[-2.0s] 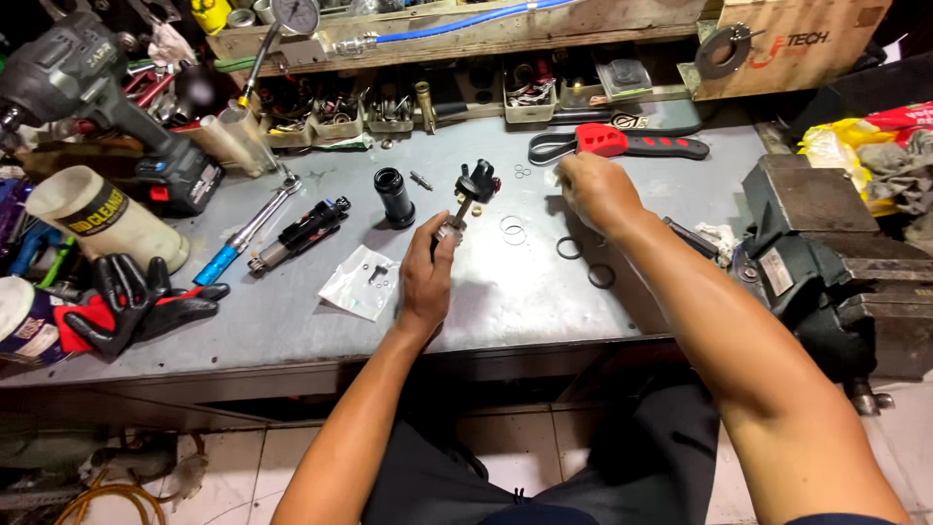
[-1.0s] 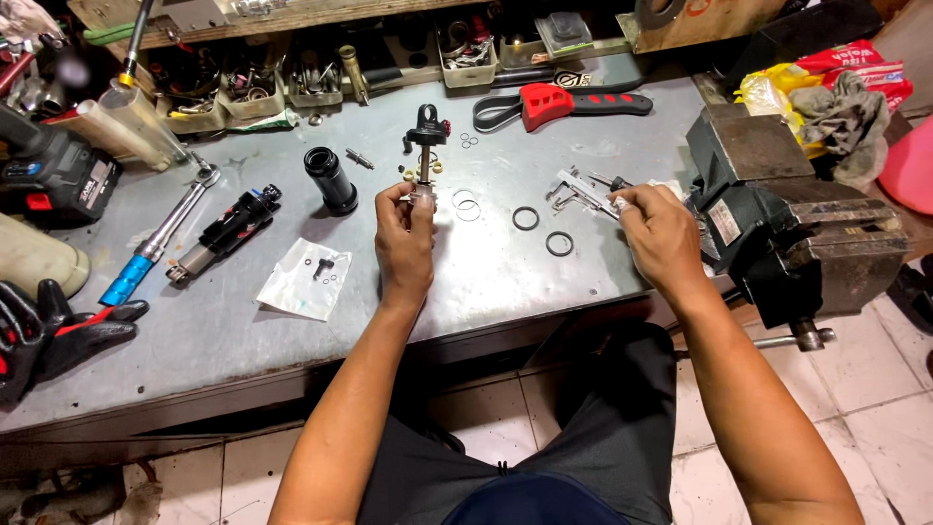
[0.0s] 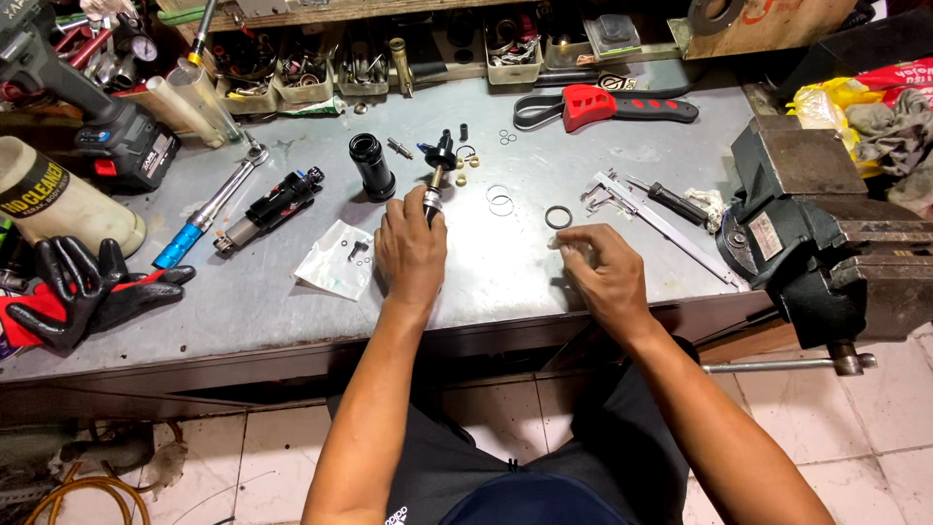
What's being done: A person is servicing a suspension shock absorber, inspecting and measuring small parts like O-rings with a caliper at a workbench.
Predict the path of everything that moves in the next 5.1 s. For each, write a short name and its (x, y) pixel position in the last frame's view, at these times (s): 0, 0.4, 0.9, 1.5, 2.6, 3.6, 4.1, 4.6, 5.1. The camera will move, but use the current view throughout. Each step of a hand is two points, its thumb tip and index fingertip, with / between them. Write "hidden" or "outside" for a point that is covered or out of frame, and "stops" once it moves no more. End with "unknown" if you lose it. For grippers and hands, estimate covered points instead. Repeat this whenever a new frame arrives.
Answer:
black shock damper with shaft and eyelet: (432, 201) (406, 209) stops
small crumpled white wipe: (558, 244) (551, 247) (554, 244) (549, 246) (523, 223) (524, 225) (534, 218) stops
thin white seal ring: (501, 206) (501, 206) (495, 204) (488, 202) (516, 225) stops
left hand: (438, 219)/(422, 189) (412, 235)/(402, 202) (490, 212)/(489, 215) (493, 196)/(489, 198) (517, 217)/(515, 219) (504, 205)/(507, 215) (518, 218)/(520, 223) (513, 213)/(517, 218) (514, 212)/(513, 217)
right hand: (560, 250)/(553, 238) (558, 251)/(553, 240) (561, 248)/(560, 237) (556, 248)/(553, 236) (521, 220)/(519, 222) (521, 224)/(524, 228) (534, 207)/(541, 204) (523, 220)/(525, 219) (526, 221)/(529, 221)

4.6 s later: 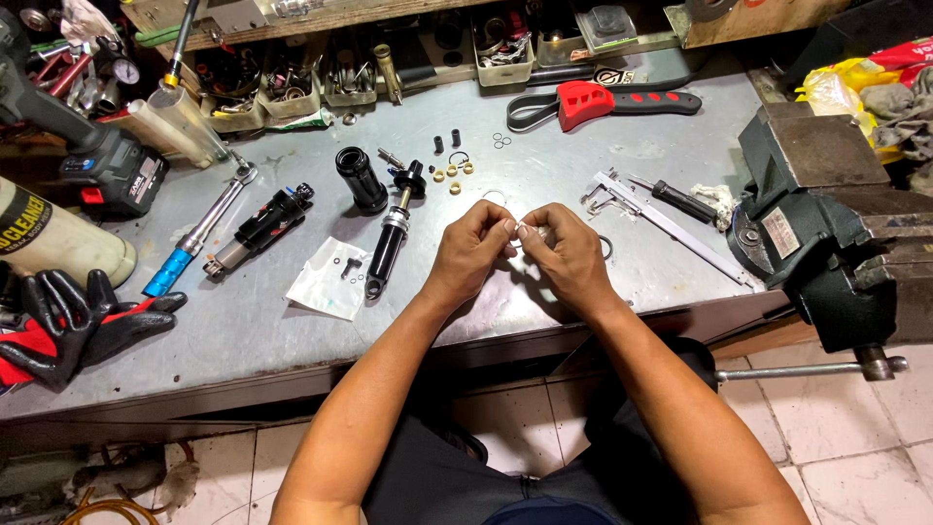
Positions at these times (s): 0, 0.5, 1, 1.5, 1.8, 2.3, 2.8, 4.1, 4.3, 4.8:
small crumpled white wipe: (528, 232) (532, 232) (536, 232) (531, 233) (531, 233) (530, 239) (535, 238) (559, 215) (551, 217) (526, 236)
thin white seal ring: (516, 236) (516, 235) (517, 232) (516, 229) (521, 234) (516, 239) (521, 239) (511, 206) (517, 210) (517, 231)
right hand: (521, 229)/(524, 227) (525, 229)/(528, 228) (526, 228)/(531, 223) (523, 228)/(528, 226) (526, 228)/(528, 227) (522, 232)/(525, 230) (530, 231)/(532, 226) (546, 205)/(548, 195) (541, 211)/(545, 202) (522, 229)/(523, 219)

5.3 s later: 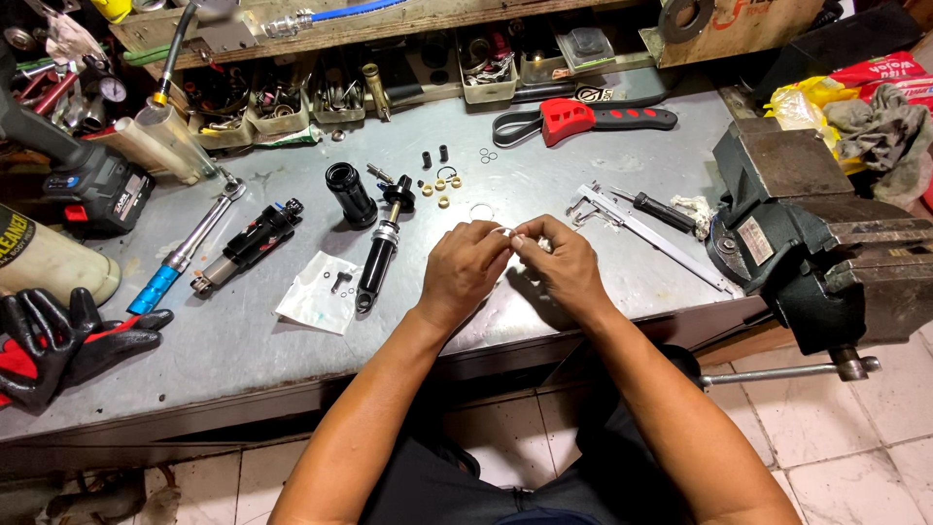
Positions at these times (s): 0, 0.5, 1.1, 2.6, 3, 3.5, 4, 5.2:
small crumpled white wipe: (520, 241) (543, 233) (561, 233) (518, 235) (521, 239) (521, 235) (522, 243) (526, 246)
left hand: (512, 246)/(510, 244) (495, 231)/(500, 236) (491, 227)/(496, 226) (505, 236)/(501, 232) (511, 241)/(508, 235) (512, 244)/(513, 236) (497, 228)/(500, 222) (504, 244)/(507, 242)
right hand: (511, 243)/(511, 239) (534, 221)/(531, 225) (546, 214)/(542, 211) (518, 240)/(515, 228) stops

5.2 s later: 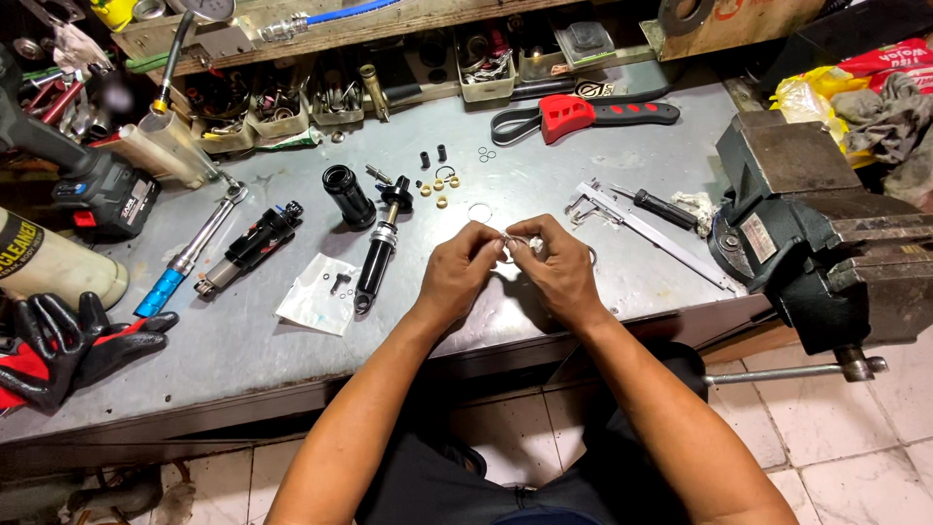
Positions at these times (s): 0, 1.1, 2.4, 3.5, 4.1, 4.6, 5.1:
small crumpled white wipe: (522, 246) (527, 243) (527, 188) (520, 193) (531, 180) stops
thin white seal ring: (506, 244) (500, 233) (490, 185) (493, 186) (495, 173) (501, 193) (498, 183)
left hand: (500, 244)/(503, 243) (490, 227)/(491, 226) (482, 177)/(487, 174) (484, 183)/(489, 179) (481, 179)/(487, 181) (500, 198)/(505, 202) (485, 185)/(489, 188)
right hand: (510, 245)/(510, 233) (511, 234)/(514, 227) (503, 179)/(503, 174) (501, 185)/(501, 181) (516, 170)/(517, 164) (505, 184)/(503, 177) (510, 177)/(510, 174)

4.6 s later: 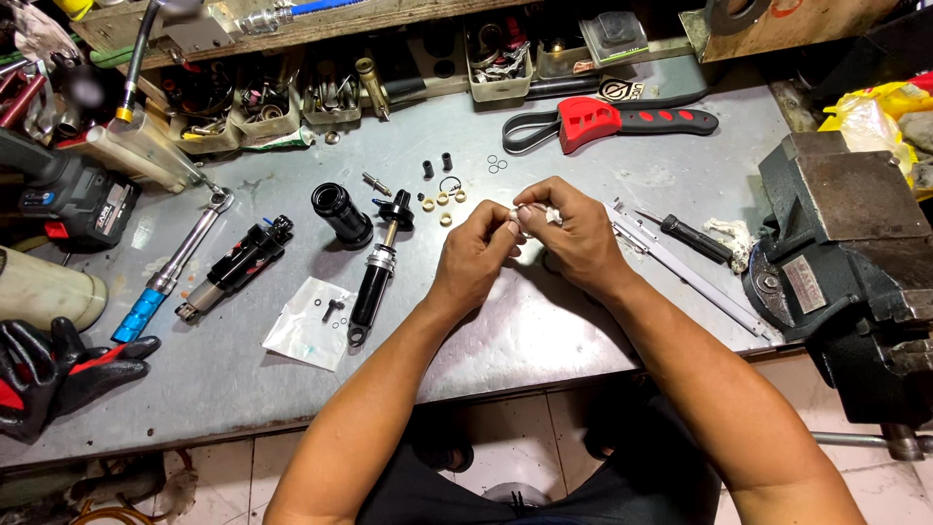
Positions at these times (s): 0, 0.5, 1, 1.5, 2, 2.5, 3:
small crumpled white wipe: (542, 214) (547, 211) (547, 204) (557, 191) (567, 188) (578, 181) hidden
thin white seal ring: (515, 217) (512, 205) (495, 192) (500, 199) (478, 193) (478, 203) (487, 219)
left hand: (514, 223)/(519, 226) (497, 206)/(502, 207) (490, 197)/(493, 197) (478, 190)/(487, 196) (462, 182)/(466, 185) (469, 186)/(471, 189) (478, 199)/(481, 202)
right hand: (520, 209)/(518, 200) (526, 200)/(526, 194) (544, 190)/(536, 177) (553, 189)/(548, 169) (556, 186)/(553, 177) (567, 180)/(571, 179) (544, 208)/(561, 174)

